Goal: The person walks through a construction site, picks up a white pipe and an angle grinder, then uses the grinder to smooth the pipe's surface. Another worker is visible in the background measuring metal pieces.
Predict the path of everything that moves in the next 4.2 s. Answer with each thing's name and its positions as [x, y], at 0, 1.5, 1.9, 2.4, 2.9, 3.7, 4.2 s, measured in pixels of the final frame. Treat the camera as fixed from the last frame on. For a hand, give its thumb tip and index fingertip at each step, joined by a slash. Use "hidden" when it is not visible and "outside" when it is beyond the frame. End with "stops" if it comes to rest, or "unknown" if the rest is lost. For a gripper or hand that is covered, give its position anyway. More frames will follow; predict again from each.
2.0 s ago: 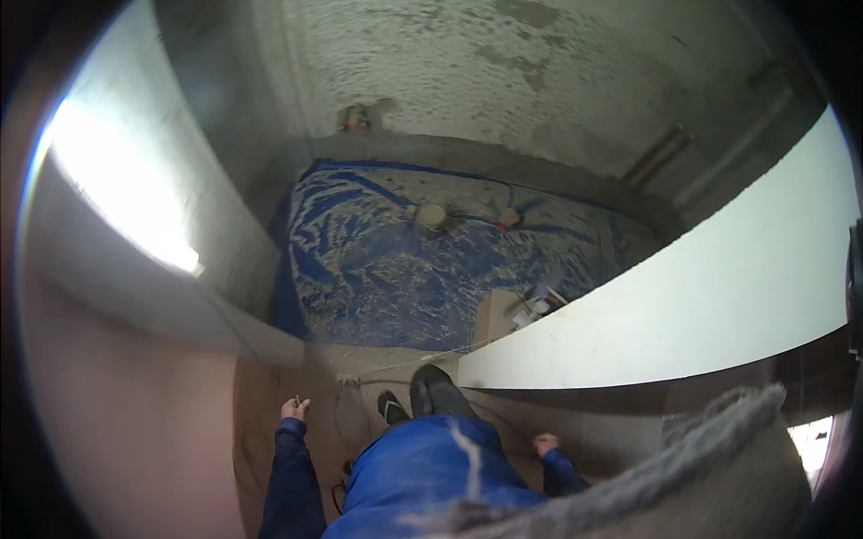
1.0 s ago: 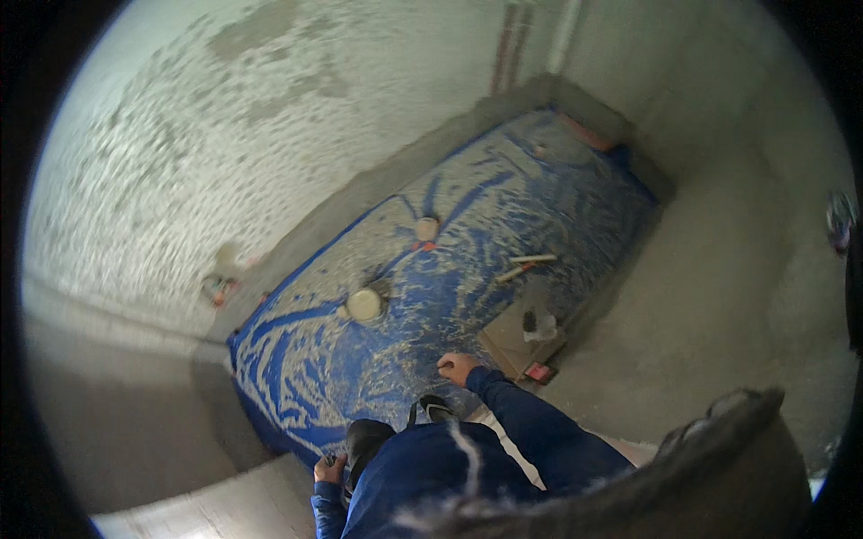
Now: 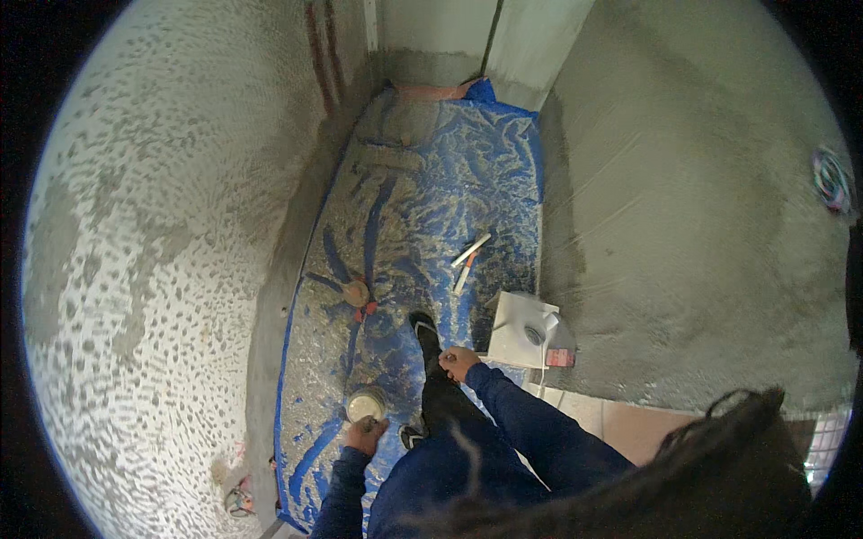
white plastic pipe: [471, 249] [422, 279] [413, 368] [454, 406] [495, 472] [519, 512] [513, 510]
bunch of metal nails: [368, 423] [408, 370] [339, 411] [395, 378] [399, 399] [525, 435] [510, 447]
left hand: [386, 422]/[376, 427] [419, 361]/[414, 371] [350, 406]/[347, 410] [404, 380]/[402, 381] [408, 406]/[403, 396] [524, 444]/[521, 440] [507, 454]/[506, 450]
right hand: [439, 362]/[441, 363] [430, 295]/[431, 295] [423, 396]/[427, 388] [453, 436]/[458, 428] [469, 490]/[476, 486] [485, 522]/[491, 518] [481, 517]/[485, 516]

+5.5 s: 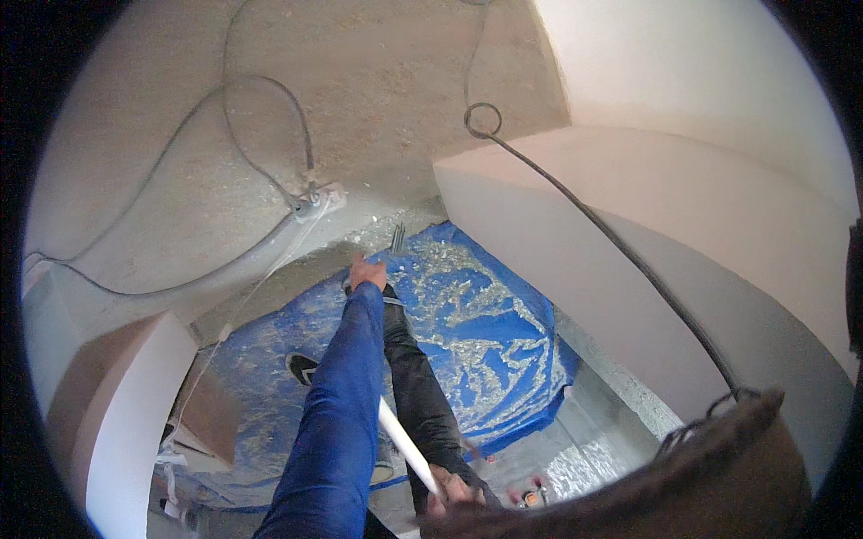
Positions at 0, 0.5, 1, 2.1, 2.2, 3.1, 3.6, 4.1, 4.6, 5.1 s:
white plastic pipe: [409, 449] [375, 428] [74, 402] hidden hidden hidden hidden hidden hidden hidden
left hand: [386, 263]/[368, 253] [296, 423]/[304, 429] [115, 511]/[134, 497] unknown
right hand: [428, 488]/[435, 469] [406, 467]/[406, 438] [157, 504]/[134, 427] unknown

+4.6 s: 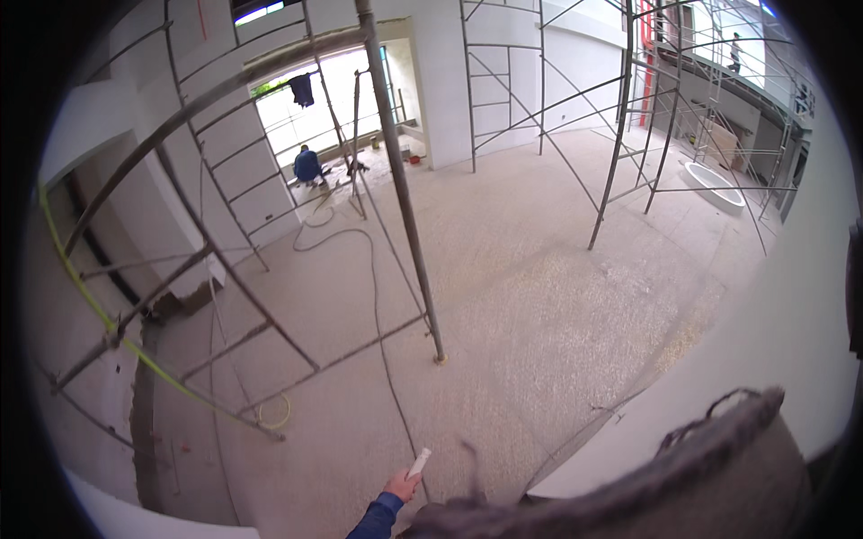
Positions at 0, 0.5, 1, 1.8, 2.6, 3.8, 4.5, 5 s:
white plastic pipe: [417, 468] [464, 329] [470, 245] [406, 188] [379, 160] [347, 147] [341, 155] [337, 151]
left hand: [419, 476]/[415, 479] [465, 333]/[459, 336] [471, 250]/[463, 252] [407, 187]/[404, 195] [382, 157]/[378, 164] [345, 145]/[347, 147] [340, 154]/[341, 155] [336, 150]/[337, 151]
right hand: [567, 477]/[569, 476] [536, 455]/[537, 459] [560, 314]/[563, 319] [505, 211]/[507, 216] [413, 131]/[413, 132] [407, 158]/[409, 157] [371, 138]/[372, 139] [375, 140]/[376, 141]

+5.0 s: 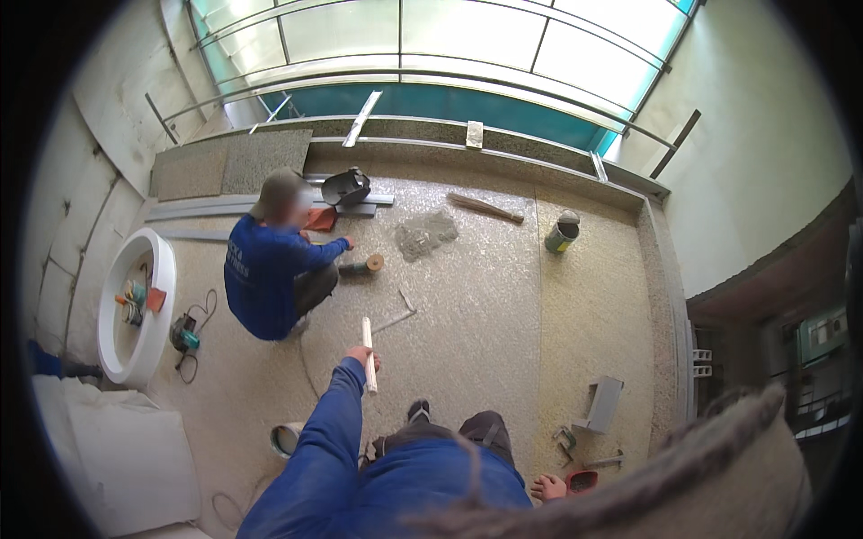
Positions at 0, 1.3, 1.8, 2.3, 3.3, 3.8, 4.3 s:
white plastic pipe: [369, 354] [398, 373] [433, 349] [447, 344] [475, 231] [483, 216] [458, 198]
left hand: [369, 349]/[372, 350] [424, 383]/[413, 397] [454, 352]/[445, 370] [479, 343]/[471, 363] [487, 233]/[476, 241] [497, 210]/[492, 222] [399, 242]/[395, 246]
right hand: [541, 477]/[541, 475] [562, 304]/[552, 305] [579, 257]/[569, 262] [589, 247]/[580, 253] [537, 194]/[537, 194] [538, 176]/[544, 182] [452, 196]/[454, 201]

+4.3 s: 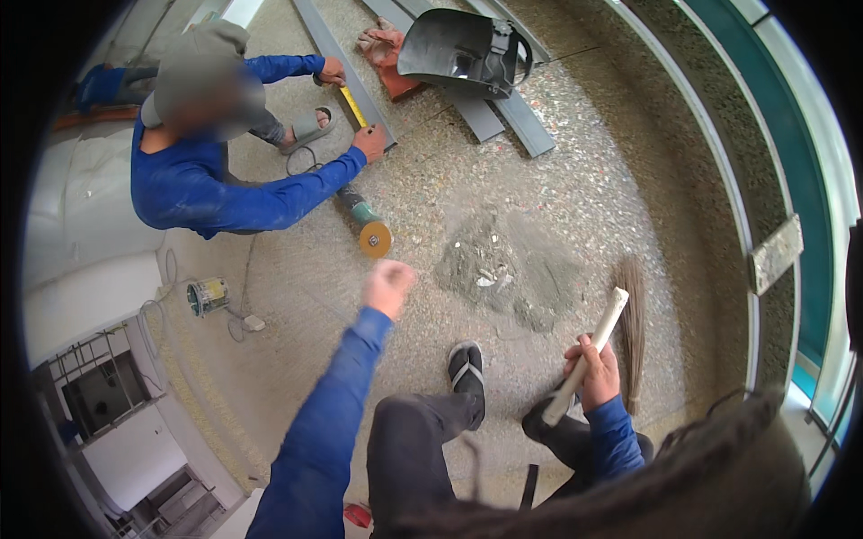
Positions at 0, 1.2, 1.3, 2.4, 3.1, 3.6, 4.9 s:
white plastic pipe: [587, 356] [564, 283] [565, 282] [568, 274] [525, 278] [566, 312] [625, 271]
green angle grinder: [361, 216] [361, 216] [396, 238] [463, 234] [534, 220] [584, 240] [735, 334]
left hand: [413, 273]/[406, 269] [385, 228]/[388, 232] [376, 234]/[370, 228] [461, 265]/[450, 249] [525, 242]/[498, 221] [579, 269]/[560, 248] [632, 293]/[633, 298]
right hand: [586, 339]/[580, 342] [559, 283]/[565, 271] [560, 281]/[566, 270] [560, 266]/[558, 256] [528, 253]/[523, 243] [564, 253]/[558, 248] [711, 335]/[714, 319]

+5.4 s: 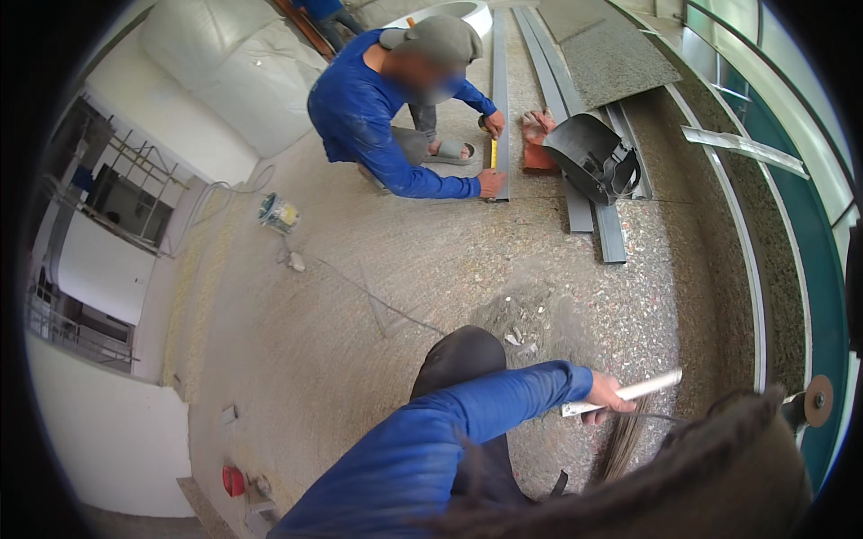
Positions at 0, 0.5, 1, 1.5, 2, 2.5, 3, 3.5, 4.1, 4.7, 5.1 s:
white plastic pipe: [623, 393] [689, 395] [674, 382] [675, 447] [691, 495] stops
green angle grinder: [796, 415] [767, 423] [764, 445] [736, 482] [737, 452] [728, 461] [733, 460] [728, 459] [752, 491] [747, 504] [738, 519]
left hand: [631, 410]/[611, 413] [692, 425]/[677, 425] [664, 406]/[664, 393] [714, 447]/[702, 441] [752, 448]/[742, 446] [756, 438]/[738, 452] [765, 443]/[744, 452] [759, 437]/[746, 445] [721, 510]/[716, 507] [696, 498]/[696, 491] [632, 479]/[643, 456]
right hand: [771, 408]/[765, 406] [758, 415]/[755, 411] [747, 449]/[750, 446] [723, 482]/[720, 480] [717, 460]/[721, 450] [704, 464]/[714, 466] [708, 465]/[717, 466] [703, 458]/[711, 462] [737, 488]/[738, 484] [738, 496]/[742, 495] [731, 512]/[735, 515]

